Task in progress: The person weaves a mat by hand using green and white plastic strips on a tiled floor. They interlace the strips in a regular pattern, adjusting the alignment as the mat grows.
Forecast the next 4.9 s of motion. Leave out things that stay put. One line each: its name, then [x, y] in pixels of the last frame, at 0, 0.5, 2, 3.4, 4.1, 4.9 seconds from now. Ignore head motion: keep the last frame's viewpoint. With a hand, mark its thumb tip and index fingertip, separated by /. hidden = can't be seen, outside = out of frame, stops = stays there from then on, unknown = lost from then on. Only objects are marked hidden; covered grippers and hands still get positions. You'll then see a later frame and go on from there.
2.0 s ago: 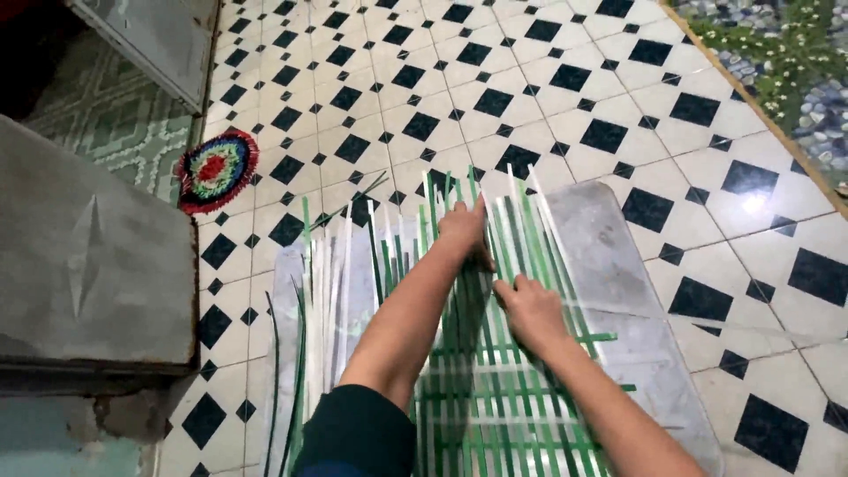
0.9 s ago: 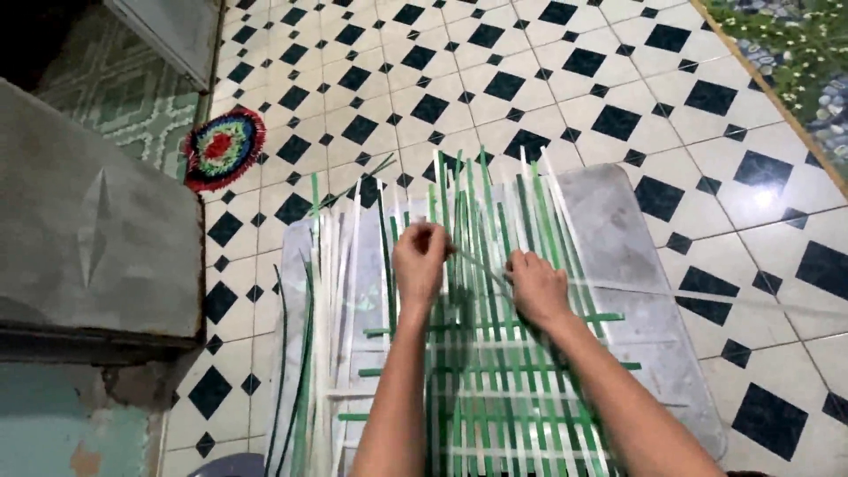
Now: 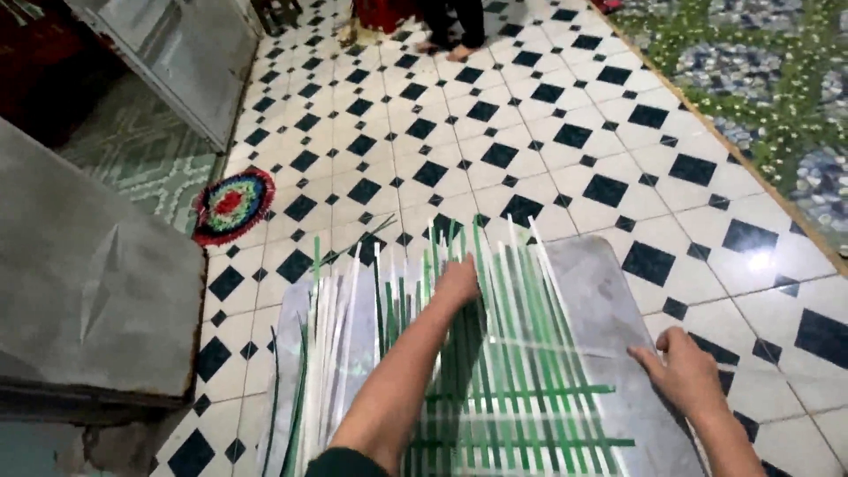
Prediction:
left hand: [469, 291]/[471, 262] [467, 278]/[460, 266] [480, 327]/[484, 325] [470, 284]/[463, 283] [463, 284]/[455, 256] [471, 269]/[472, 291]
right hand: [632, 348]/[662, 355] [629, 350]/[659, 350] [627, 351]/[656, 351] [625, 344]/[638, 347] stops

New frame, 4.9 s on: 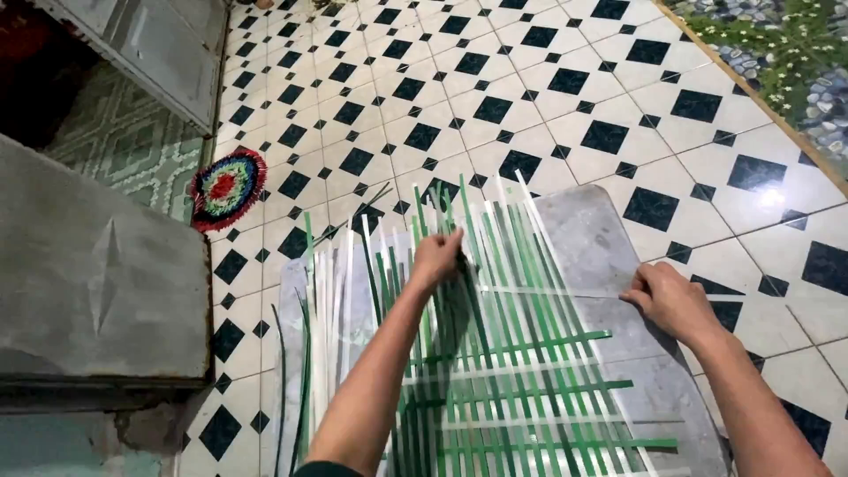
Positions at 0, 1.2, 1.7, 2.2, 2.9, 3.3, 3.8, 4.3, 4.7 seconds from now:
long translucent white plastic strip: [610, 294] [612, 294] [609, 296] [608, 296] [600, 291] [588, 285] [584, 283] [582, 278] [579, 277]
left hand: [459, 230]/[462, 253] [475, 296]/[477, 295] [478, 292]/[477, 288] [471, 290]/[473, 287] [457, 288]/[472, 282] [459, 291]/[473, 285] [445, 297]/[449, 275] [437, 277]/[458, 266] [447, 269]/[447, 264]
right hand: [622, 293]/[638, 295] [618, 293]/[648, 292] [618, 295]/[646, 299] [616, 294]/[639, 297] [612, 287]/[634, 290] [600, 281]/[605, 280] [460, 308]/[464, 299] [465, 304]/[471, 305] [465, 304]/[469, 303]

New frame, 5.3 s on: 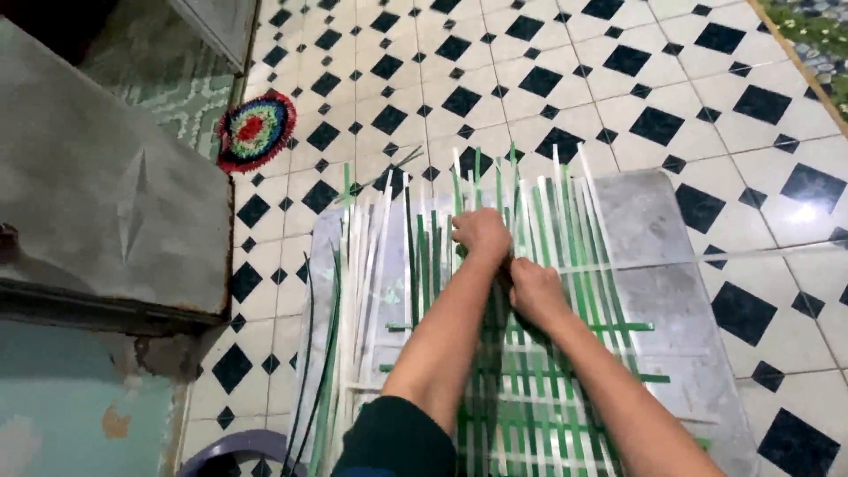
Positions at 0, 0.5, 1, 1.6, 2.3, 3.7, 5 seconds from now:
left hand: [493, 233]/[489, 232] [470, 236]/[471, 239] [488, 263]/[506, 250] [484, 256]/[482, 255] [485, 260]/[479, 259] [479, 254]/[474, 252] [475, 285]/[488, 281]
right hand: [517, 274]/[515, 279] [504, 279]/[505, 274] [502, 290]/[509, 278] [505, 276]/[511, 273] [501, 284]/[519, 279] [500, 286]/[513, 283] [652, 271]/[651, 267]

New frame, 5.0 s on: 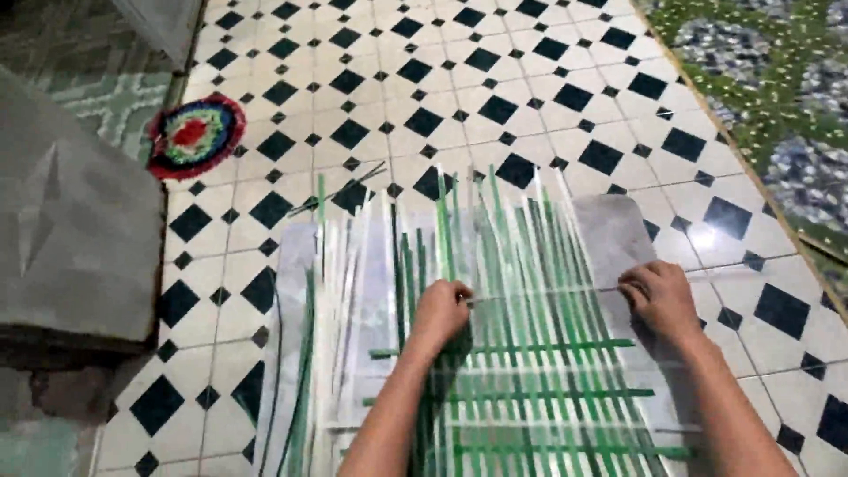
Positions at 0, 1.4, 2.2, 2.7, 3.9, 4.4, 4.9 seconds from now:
long translucent white plastic strip: [603, 286] [591, 305] [599, 305] [607, 306] [610, 307] [599, 307] [597, 307]
left hand: [459, 301]/[470, 296] [459, 282]/[454, 262] [454, 266]/[449, 254] [461, 273]/[455, 273] [456, 280]/[456, 284] [451, 284]/[450, 283] [460, 289]/[462, 283]
right hand: [624, 286]/[622, 282] [468, 310]/[470, 307] [473, 315]/[470, 308] [483, 312]/[472, 297] [479, 312]/[469, 300] [475, 311]/[474, 307] [477, 318]/[475, 309]

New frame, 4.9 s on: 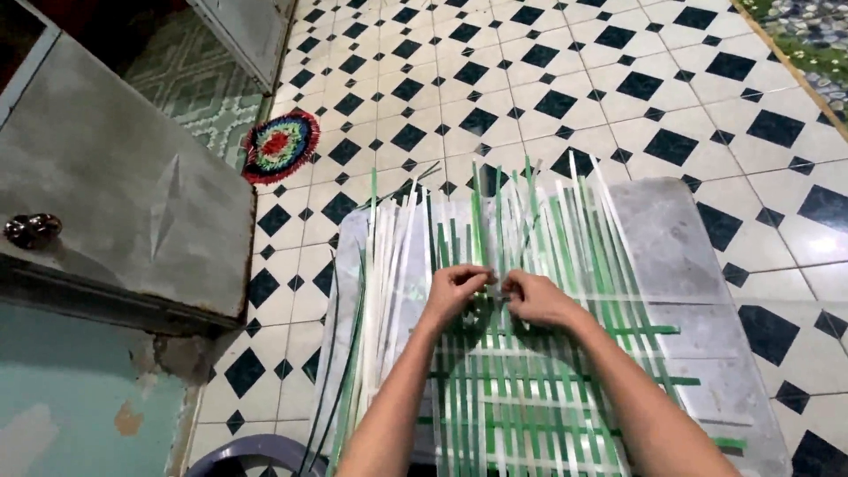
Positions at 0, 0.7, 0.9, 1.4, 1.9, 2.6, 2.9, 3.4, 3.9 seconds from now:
long translucent white plastic strip: [633, 298] [631, 299] [634, 301] [639, 303] [638, 301] [637, 303] [636, 300] [615, 280] [606, 283]
left hand: [489, 277]/[493, 271] [488, 274]/[493, 266] [478, 263]/[477, 261] [484, 242]/[471, 235] [475, 234]/[473, 253] [482, 294]/[478, 283] [488, 300]/[491, 287] [462, 303]/[469, 300] [464, 293]/[473, 293]
right hand: [506, 305]/[506, 297] [499, 298]/[501, 299] [500, 298]/[502, 299] [503, 300]/[505, 299] [502, 296]/[504, 299] [500, 301]/[507, 302] [504, 297]/[507, 299] [500, 296]/[501, 274] [491, 306]/[496, 302]

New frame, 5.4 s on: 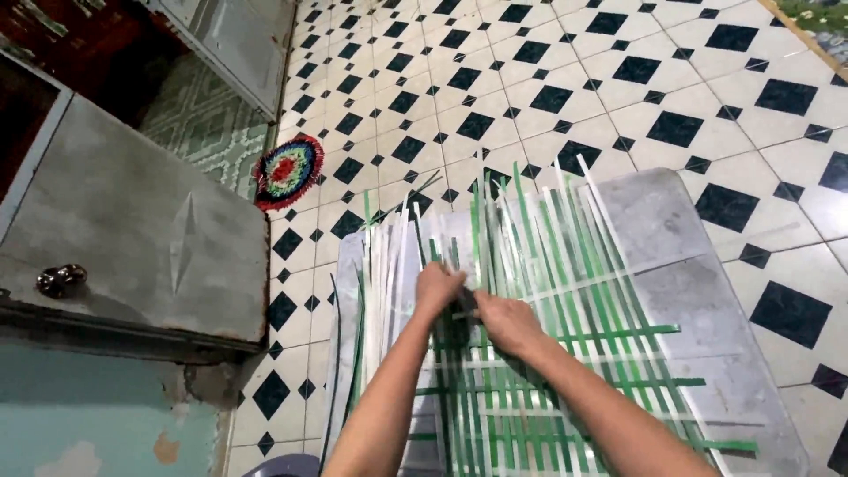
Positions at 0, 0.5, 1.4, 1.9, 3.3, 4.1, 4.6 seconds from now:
long translucent white plastic strip: [603, 277] [601, 279] [598, 265] [600, 264] [591, 313] [569, 298] [578, 297]
left hand: [460, 276]/[456, 279] [443, 307]/[451, 299] [456, 288]/[445, 289] [438, 293]/[440, 302] [435, 316]/[452, 309] [429, 299]/[431, 297] [435, 302]/[432, 299]
right hand: [474, 315]/[480, 312] [469, 315]/[480, 313] [472, 320]/[485, 309] [471, 317]/[484, 311] [659, 312]/[675, 319] [447, 314]/[456, 312] [449, 307]/[454, 309]

